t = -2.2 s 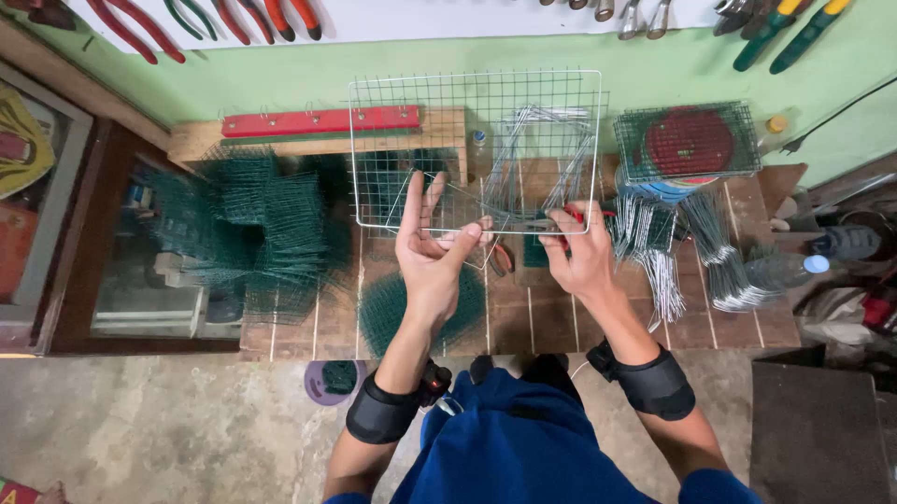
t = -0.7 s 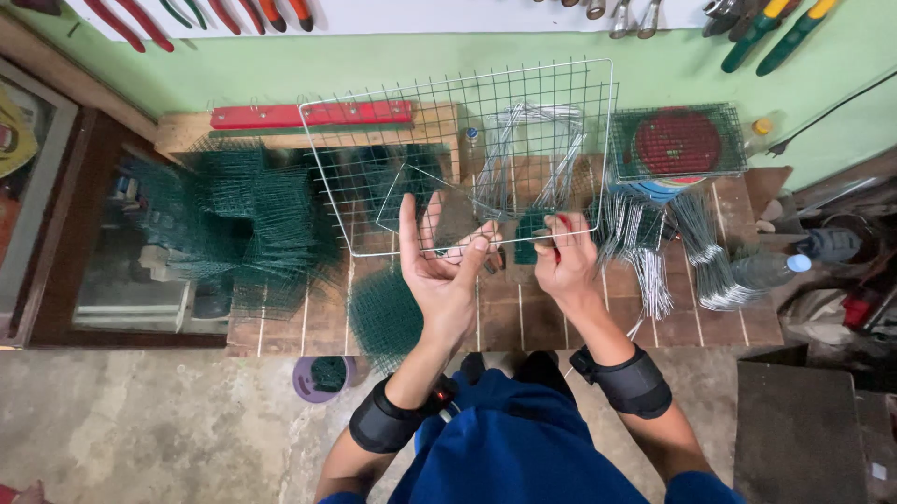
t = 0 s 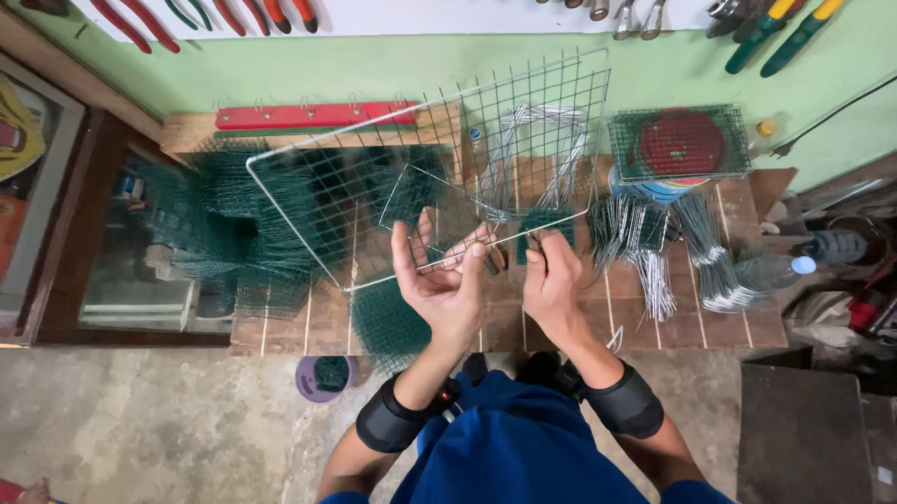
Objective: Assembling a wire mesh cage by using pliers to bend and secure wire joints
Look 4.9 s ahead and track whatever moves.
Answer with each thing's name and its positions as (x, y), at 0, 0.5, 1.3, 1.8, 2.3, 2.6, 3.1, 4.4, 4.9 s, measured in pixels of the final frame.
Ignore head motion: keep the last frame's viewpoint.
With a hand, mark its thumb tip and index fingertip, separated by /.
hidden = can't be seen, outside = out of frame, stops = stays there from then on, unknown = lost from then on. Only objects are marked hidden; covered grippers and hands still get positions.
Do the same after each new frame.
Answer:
green mesh panel with silver wire frame: (442, 168) (431, 161) (502, 165) (494, 162) (511, 153) (520, 156) (506, 161) (477, 155) (484, 158)
red-handled needle-nose pliers: (533, 242) (524, 236) (616, 230) (609, 224) (621, 222) (600, 239) (541, 257) (501, 264) (502, 258)
left hand: (473, 252)/(396, 222) (467, 239)/(387, 210) (477, 234)/(447, 193) (469, 238)/(450, 201) (471, 234)/(449, 193) (477, 238)/(465, 206) (480, 244)/(461, 209) (460, 236)/(437, 207) (466, 238)/(444, 210)
right hand: (531, 246)/(532, 226) (524, 242)/(527, 240) (584, 224)/(593, 216) (581, 218)/(588, 212) (596, 211)/(605, 204) (585, 230)/(589, 213) (512, 244)/(512, 243) (503, 264)/(491, 259) (510, 257)/(507, 240)

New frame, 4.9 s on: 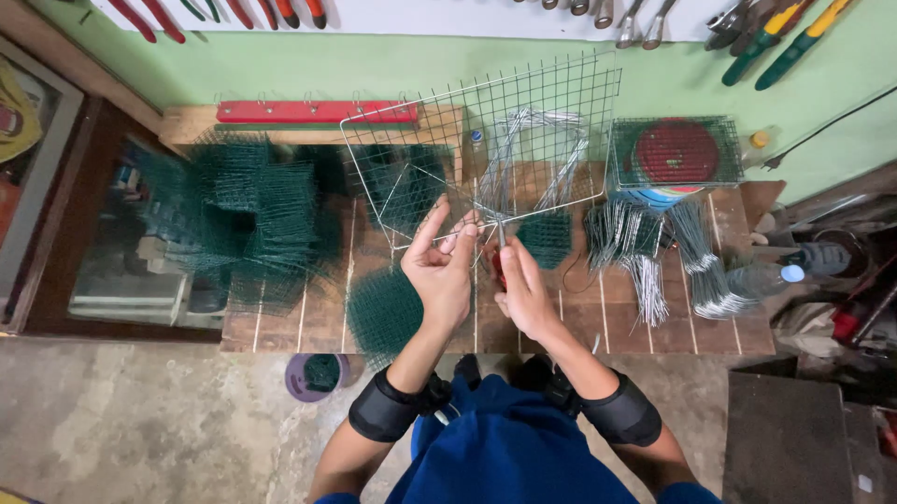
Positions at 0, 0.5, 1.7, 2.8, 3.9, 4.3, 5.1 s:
green mesh panel with silver wire frame: (488, 154) (487, 153) (489, 147) (490, 165) (532, 166) (513, 155) (519, 165)
red-handled needle-nose pliers: (502, 255) (499, 259) (503, 249) (504, 251) (557, 226) (537, 228) (521, 251)
left hand: (470, 232)/(448, 203) (470, 232)/(447, 203) (474, 234)/(449, 203) (476, 239)/(459, 215) (486, 244)/(466, 204) stops
right hand: (510, 253)/(507, 237) (507, 257)/(498, 243) (506, 256)/(501, 243) (504, 253)/(490, 246) (523, 250)/(531, 219) (519, 244)/(526, 223) (515, 252)/(510, 245)

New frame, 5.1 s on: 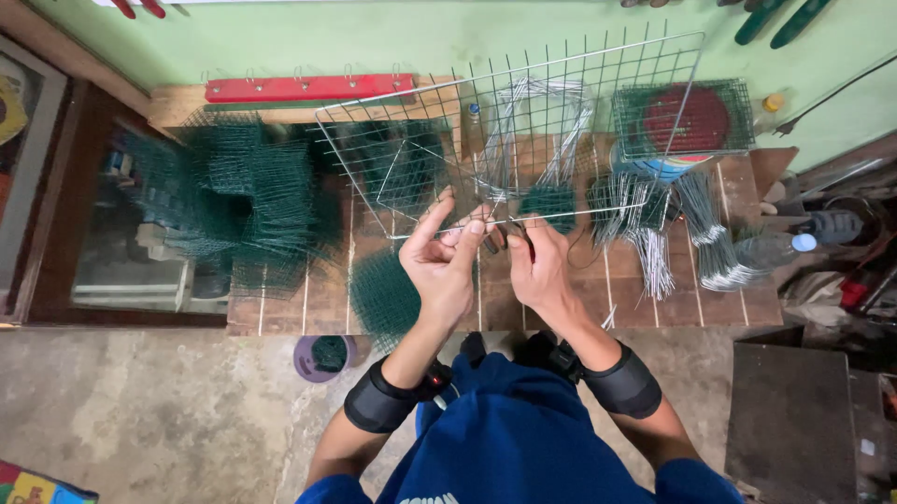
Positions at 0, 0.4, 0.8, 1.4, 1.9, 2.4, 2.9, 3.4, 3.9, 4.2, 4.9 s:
green mesh panel with silver wire frame: (516, 140) (519, 133) (516, 133) (522, 130) (552, 131) (562, 120) (592, 123) (589, 162) (564, 106) (559, 112) (564, 137)
red-handled needle-nose pliers: (519, 231) (528, 225) (520, 223) (606, 217) (637, 214) (620, 222) (561, 252) (568, 248) (525, 243) (517, 234) (508, 234)
left hand: (475, 228)/(453, 197) (481, 226)/(457, 190) (478, 220)/(453, 185) (485, 216)/(449, 173) (477, 223)/(476, 186) (484, 225)/(475, 182) (505, 232)/(490, 181) (520, 236)/(518, 202) (498, 225)/(483, 181) (497, 223)/(479, 179) (490, 226)/(482, 195)
right hand: (512, 232)/(508, 225) (520, 232)/(519, 213) (514, 231)/(516, 212) (598, 203)/(599, 180) (623, 197)/(625, 178) (605, 211)/(625, 182) (528, 230)/(543, 232) (538, 233)/(543, 222) (531, 236)/(517, 220) (521, 236)/(508, 220) (513, 236)/(504, 238)

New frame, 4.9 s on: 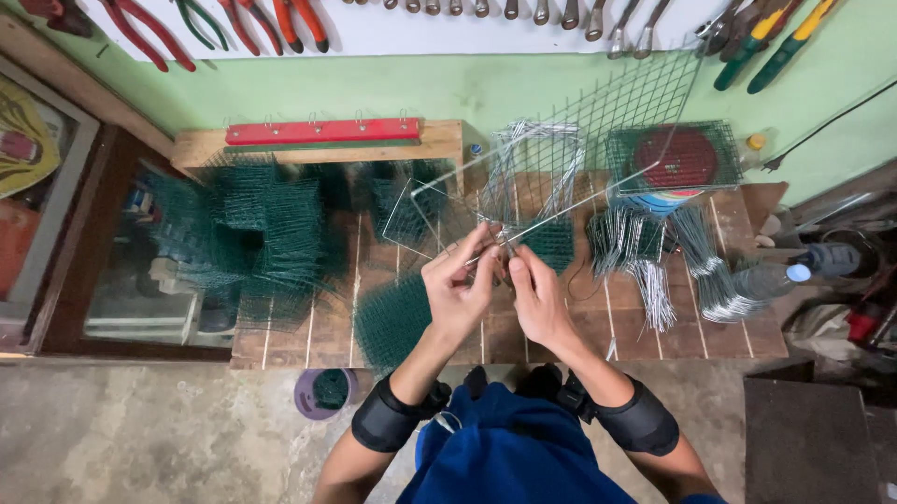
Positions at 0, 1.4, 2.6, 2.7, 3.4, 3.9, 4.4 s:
green mesh panel with silver wire frame: (561, 168) (551, 157) (541, 152) (545, 163) (564, 221) (563, 206) (513, 174)
red-handled needle-nose pliers: (510, 259) (524, 255) (594, 242) (597, 227) (647, 207) (671, 190) (630, 239)
left hand: (493, 250)/(486, 221) (495, 256)/(477, 214) (485, 247)/(468, 207) (491, 249)/(477, 210) (503, 248)/(519, 228) (516, 245)/(520, 227) (514, 235)/(505, 225)
right hand: (515, 260)/(507, 263) (521, 258)/(524, 240) (571, 233)/(568, 218) (581, 221)/(573, 207) (622, 203)/(620, 212) (644, 185)/(648, 167) (601, 242)/(634, 187)

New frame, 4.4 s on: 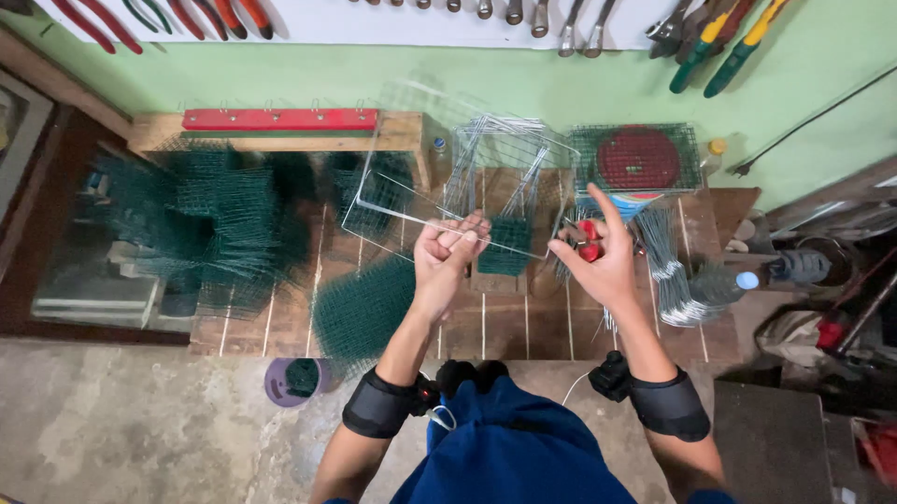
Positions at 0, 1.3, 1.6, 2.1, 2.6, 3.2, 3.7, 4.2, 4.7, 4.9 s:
green mesh panel with silver wire frame: (469, 175) (468, 174) (458, 182) (461, 184) (465, 180) (442, 190) (446, 184) (453, 188) (459, 182) (463, 182)
red-handled needle-nose pliers: (583, 242) (598, 250) (590, 251) (591, 250) (590, 247) (578, 258) (576, 255) (573, 260) (566, 266) (561, 269)
left hand: (470, 235)/(462, 226) (505, 248)/(469, 239) (501, 239)/(461, 241) (501, 238)/(461, 234) (496, 235)/(460, 228) (481, 233)/(451, 243) (491, 242)/(461, 234) (496, 248)/(478, 216) stops
right hand: (555, 244)/(588, 189) (566, 248)/(575, 236) (557, 254)/(566, 242) (560, 259)/(573, 235) (558, 254)/(576, 223) (541, 262)/(555, 251) (544, 252)/(551, 241) (539, 254)/(548, 252) (528, 263)/(542, 252) (521, 259)/(542, 250)

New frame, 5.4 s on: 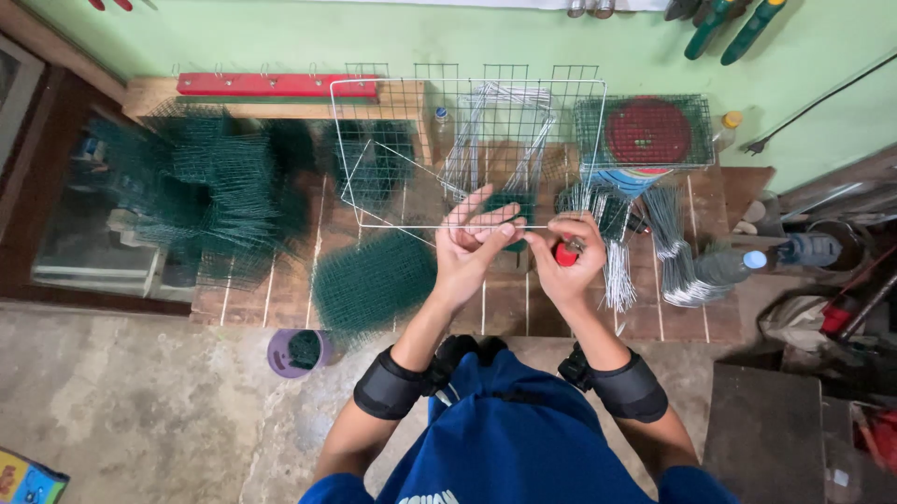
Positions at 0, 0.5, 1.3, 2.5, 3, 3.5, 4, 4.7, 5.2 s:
green mesh panel with silver wire frame: (469, 151) (474, 150) (449, 147) (447, 164) (479, 158) (470, 155) (443, 158) (439, 161) (435, 152)
red-handled needle-nose pliers: (569, 248) (580, 241) (524, 242) (517, 240) (543, 227) (537, 232) (527, 234) (519, 234) (559, 252)
left hand: (506, 229)/(492, 186) (515, 229)/(499, 186) (499, 215)/(480, 181) (501, 217)/(497, 197) (501, 222)/(501, 202) (506, 226)/(504, 202) (502, 228)/(494, 204) (500, 224)/(490, 202) (489, 216)/(480, 191)
right hand: (528, 233)/(554, 226) (536, 228)/(607, 197) (527, 250)/(515, 232) (527, 232)/(515, 260) (531, 238)/(546, 215) (536, 234)/(544, 218) (522, 234)/(524, 227) (520, 241)/(519, 245) (534, 248)/(539, 231)

